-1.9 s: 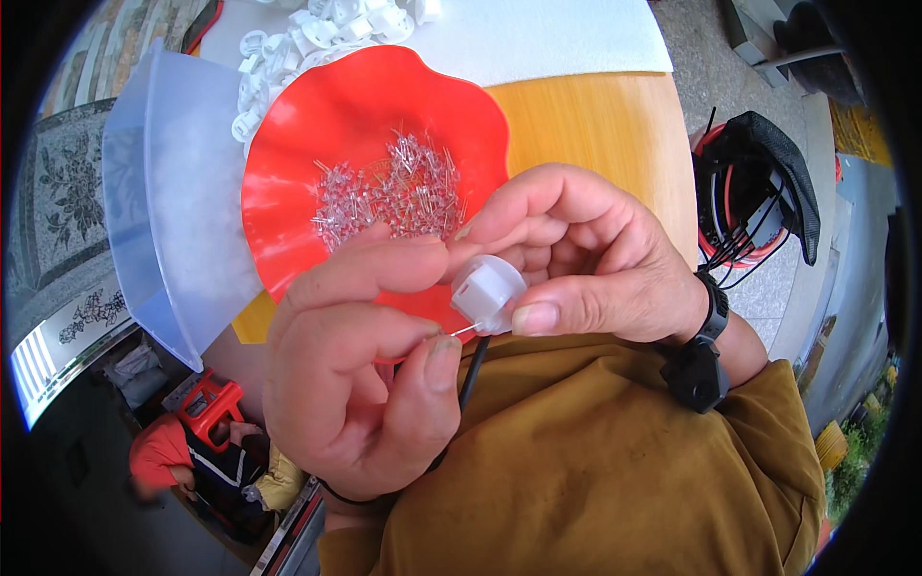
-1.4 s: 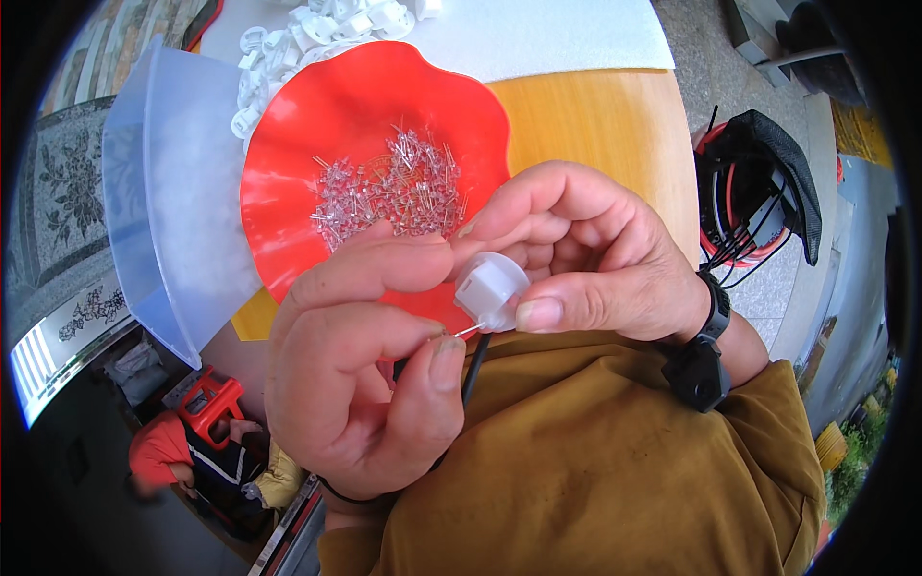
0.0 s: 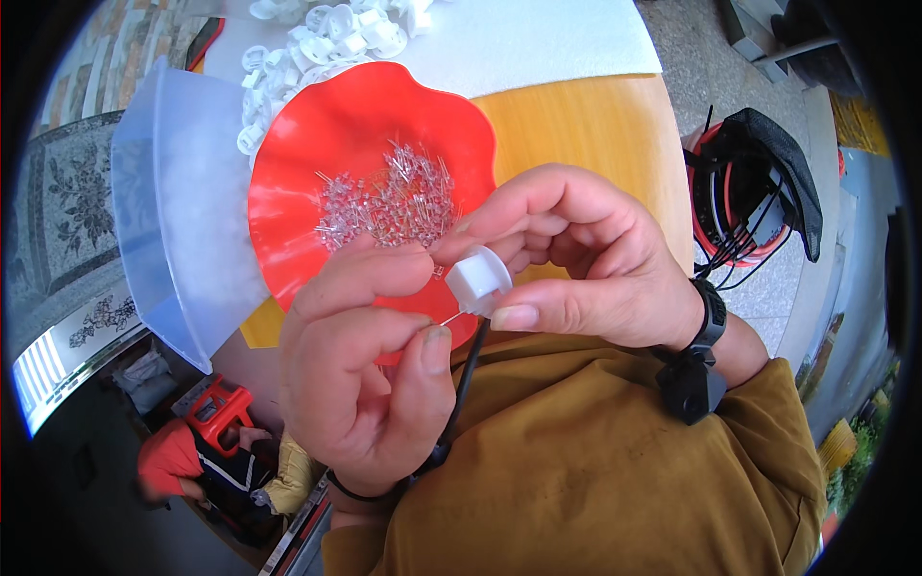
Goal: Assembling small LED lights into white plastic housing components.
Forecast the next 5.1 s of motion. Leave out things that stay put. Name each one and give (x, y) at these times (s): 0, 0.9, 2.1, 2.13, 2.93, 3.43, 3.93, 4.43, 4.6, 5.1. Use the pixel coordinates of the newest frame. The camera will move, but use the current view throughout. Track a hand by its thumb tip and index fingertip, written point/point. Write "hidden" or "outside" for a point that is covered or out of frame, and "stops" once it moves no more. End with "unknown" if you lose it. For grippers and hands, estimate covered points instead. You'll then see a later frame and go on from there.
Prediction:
white plastic housing: (478, 279) (444, 289) (453, 299) (452, 298) (429, 304) (416, 292) (429, 302) (423, 316) (422, 325) (459, 318)
clear LED with wire legs: (447, 321) (405, 313) (415, 323) (415, 323) (409, 327) (397, 324) (414, 329) (437, 353) (453, 350) (494, 325)
left hand: (433, 327)/(414, 320) (381, 319)/(367, 304) (413, 330)/(379, 312) (413, 327)/(380, 310) (415, 340)/(393, 323) (400, 331)/(373, 314) (409, 336)/(394, 327) (400, 349)/(362, 304) (407, 342)/(365, 290) (477, 343)/(426, 325)
right hand: (509, 320)/(472, 227) (477, 334)/(431, 241) (494, 318)/(442, 244) (493, 315)/(442, 244) (469, 304)/(414, 260) (464, 346)/(404, 244) (468, 358)/(412, 270) (474, 329)/(436, 292) (465, 317)/(433, 303) (458, 162)/(455, 272)

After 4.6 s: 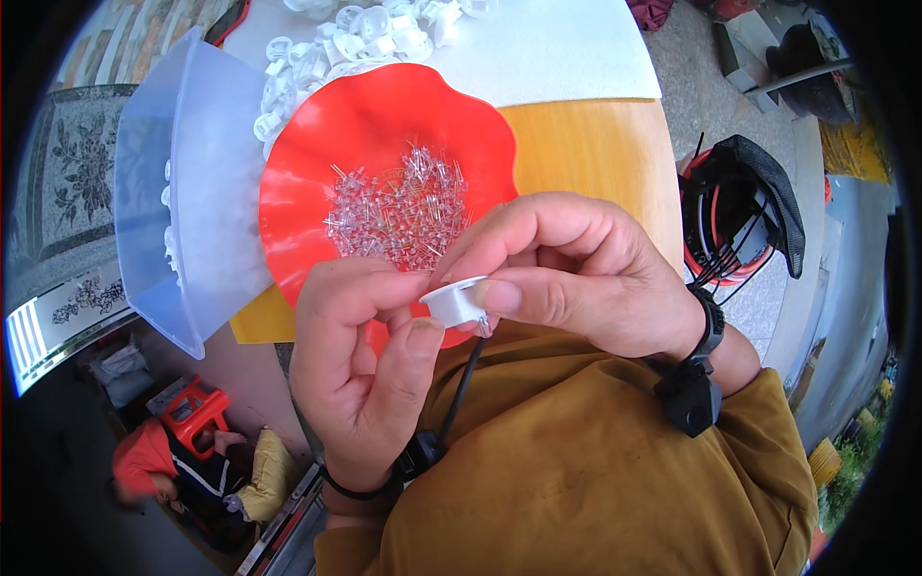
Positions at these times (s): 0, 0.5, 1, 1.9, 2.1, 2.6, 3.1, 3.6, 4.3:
white plastic housing: (455, 301) (488, 298) (509, 286) (503, 295) (495, 287) (279, 335) (318, 362) (335, 370) hidden
clear LED with wire legs: (484, 325) (522, 304) (525, 301) (531, 294) (440, 320) (286, 359) (344, 384) (358, 389) hidden
left hand: (432, 324)/(393, 271) (494, 330)/(455, 304) (511, 318)/(478, 291) (503, 321)/(468, 296) (494, 314)/(449, 290) (253, 371)/(264, 325) (326, 392)/(279, 361) (355, 387)/(302, 365) (173, 332)/(145, 331)
right hand: (498, 293)/(466, 281) (507, 151)/(489, 253) (556, 99)/(510, 248) (565, 107)/(509, 252) (549, 107)/(494, 243) (551, 148)/(531, 211) (496, 201)/(505, 232) (368, 415)/(311, 339) (402, 253)/(384, 184)

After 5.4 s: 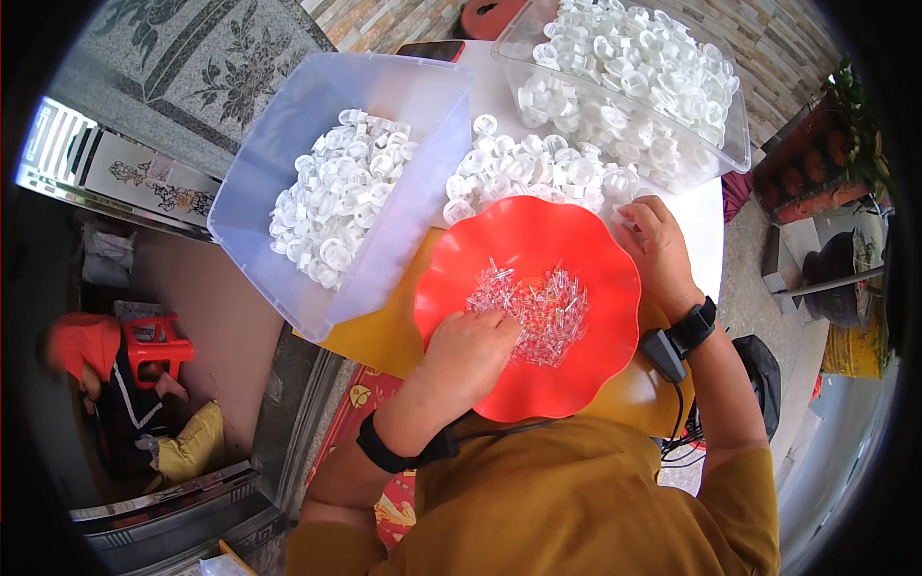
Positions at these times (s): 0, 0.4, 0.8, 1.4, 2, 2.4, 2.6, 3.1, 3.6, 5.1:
white plastic housing: (622, 215) (656, 252) (671, 328) (589, 376) (603, 377) (588, 407) (588, 391) (589, 377) (578, 376) (587, 384)
clear LED with wire legs: hidden hidden (509, 336) (539, 363) (549, 364) (550, 383) (542, 374) (544, 391) (539, 384) (546, 403)
left hand: (506, 342)/(502, 339) (510, 343)/(506, 336) (511, 345)/(507, 338) (537, 371)/(544, 357) (548, 382)/(551, 353) (540, 377)/(548, 368) (530, 370)/(529, 363) (537, 388)/(535, 375) (531, 382)/(529, 373) (546, 406)/(533, 392)
right hand: (624, 230)/(624, 214) (655, 267)/(657, 252) (689, 330)/(682, 303) (569, 389)/(553, 388) (568, 390)/(556, 394) (566, 406)/(554, 411) (581, 396)/(556, 385) (578, 405)/(565, 362) (589, 381)/(555, 355) (591, 404)/(570, 361)

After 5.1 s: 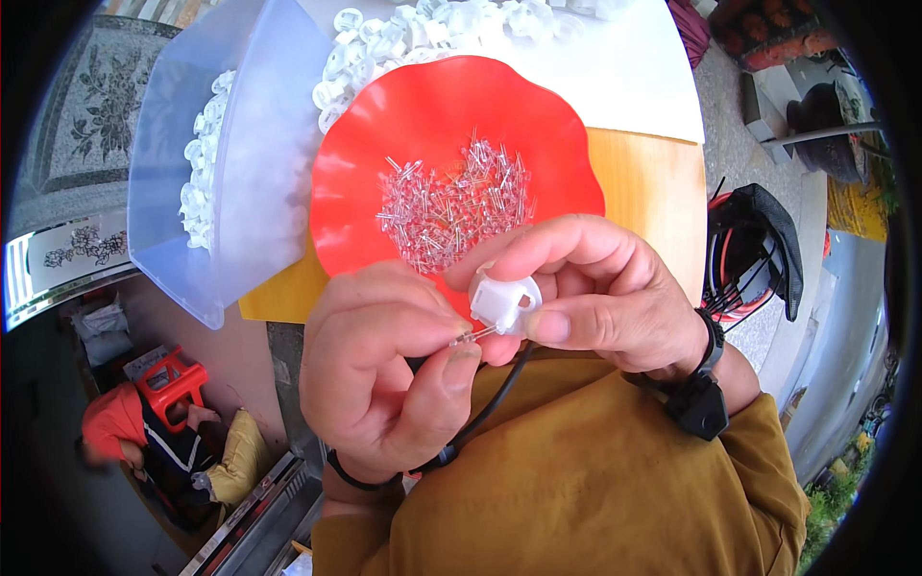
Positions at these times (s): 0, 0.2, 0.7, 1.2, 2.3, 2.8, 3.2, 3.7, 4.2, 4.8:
white plastic housing: (504, 301) (509, 303) (518, 298) (520, 296) (550, 289) (564, 310) (556, 314) (551, 316) (556, 300) (528, 299)
clear LED with wire legs: (467, 337) (472, 338) (486, 342) (492, 346) (513, 329) (544, 339) (539, 340) (529, 342) (532, 318) (500, 293)
right hand: (544, 323)/(489, 262) (546, 327)/(493, 259) (554, 325)/(521, 263) (551, 330)/(512, 245) (578, 337)/(547, 253) (598, 356)/(556, 277) (590, 359)/(546, 278) (579, 361)/(549, 277) (591, 314)/(552, 269) (561, 290)/(526, 271)

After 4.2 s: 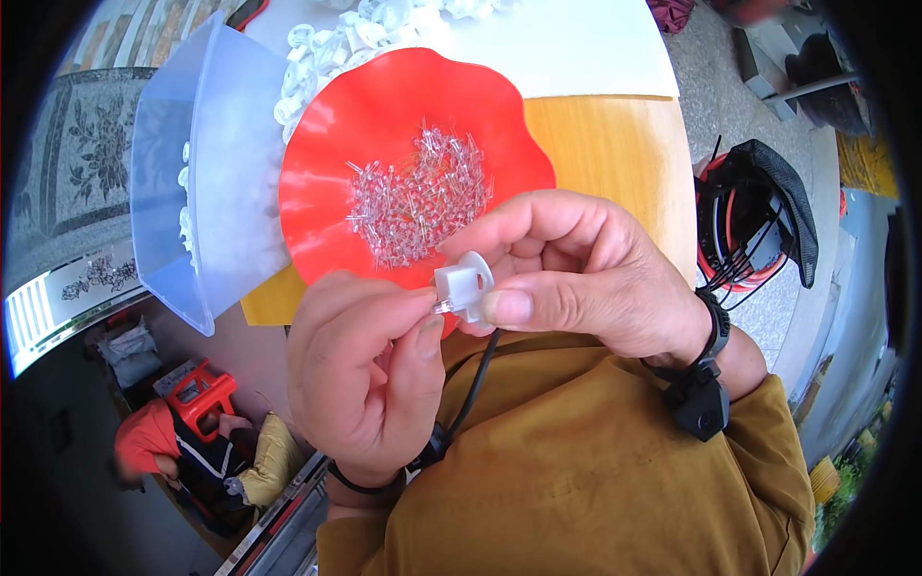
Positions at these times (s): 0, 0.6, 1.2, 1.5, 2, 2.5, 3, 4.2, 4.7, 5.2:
white plastic housing: (464, 287) (443, 288) (444, 293) (454, 296) (450, 307) (445, 317) (402, 296) hidden hidden hidden
clear LED with wire legs: (442, 307) (412, 284) (410, 276) (417, 280) (420, 295) (420, 309) (371, 282) hidden hidden hidden
white plastic housing: hidden hidden hidden hidden hidden hidden hidden (498, 18) (500, 15) (560, 178)
left hand: (428, 316)/(414, 293) (433, 314)/(399, 273) (435, 327)/(395, 258) (447, 336)/(397, 257) (498, 356)/(421, 302) (505, 351)/(420, 317) (430, 336)/(398, 305) (416, 259)/(406, 234) (409, 256)/(404, 246) (411, 281)/(412, 265)
right hand: (504, 299)/(462, 254) (469, 276)/(446, 259) (491, 279)/(456, 252) (491, 296)/(469, 263) (483, 303)/(474, 291) (479, 306)/(472, 305) (441, 290)/(430, 284) (519, 9)/outside (525, 13)/outside (594, 169)/(539, 126)

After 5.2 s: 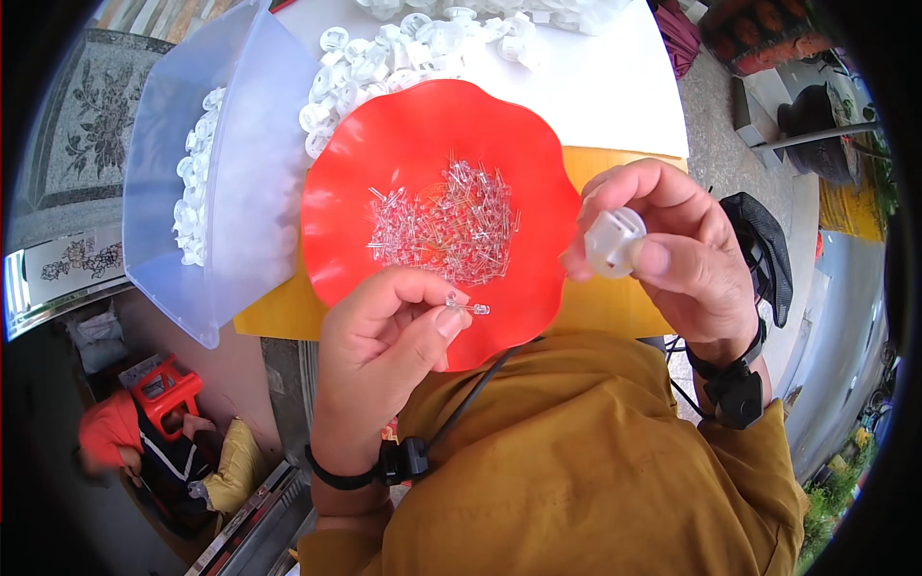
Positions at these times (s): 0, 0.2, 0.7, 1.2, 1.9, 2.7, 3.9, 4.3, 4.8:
white plastic housing: (614, 242) (540, 311) (509, 332) (494, 300) (501, 311) (496, 328) (497, 338) stops
clear LED with wire legs: (454, 301) (458, 300) (435, 302) (422, 290) (467, 312) (439, 372) (467, 384) (475, 383) (477, 379)
left hand: (451, 313)/(453, 298) (456, 315)/(459, 296) (439, 319)/(444, 298) (425, 305)/(426, 273) (450, 330)/(457, 308) (436, 378)/(426, 358) (457, 383)/(448, 376) (468, 383)/(455, 378) (472, 380)/(460, 372)
right hand: (645, 241)/(597, 191) (568, 294)/(511, 266) (502, 298)/(472, 311) (473, 314)/(462, 322) (483, 323)/(459, 329) (506, 296)/(462, 296) (529, 313)/(458, 287) (538, 316)/(463, 292) (537, 318)/(468, 296)

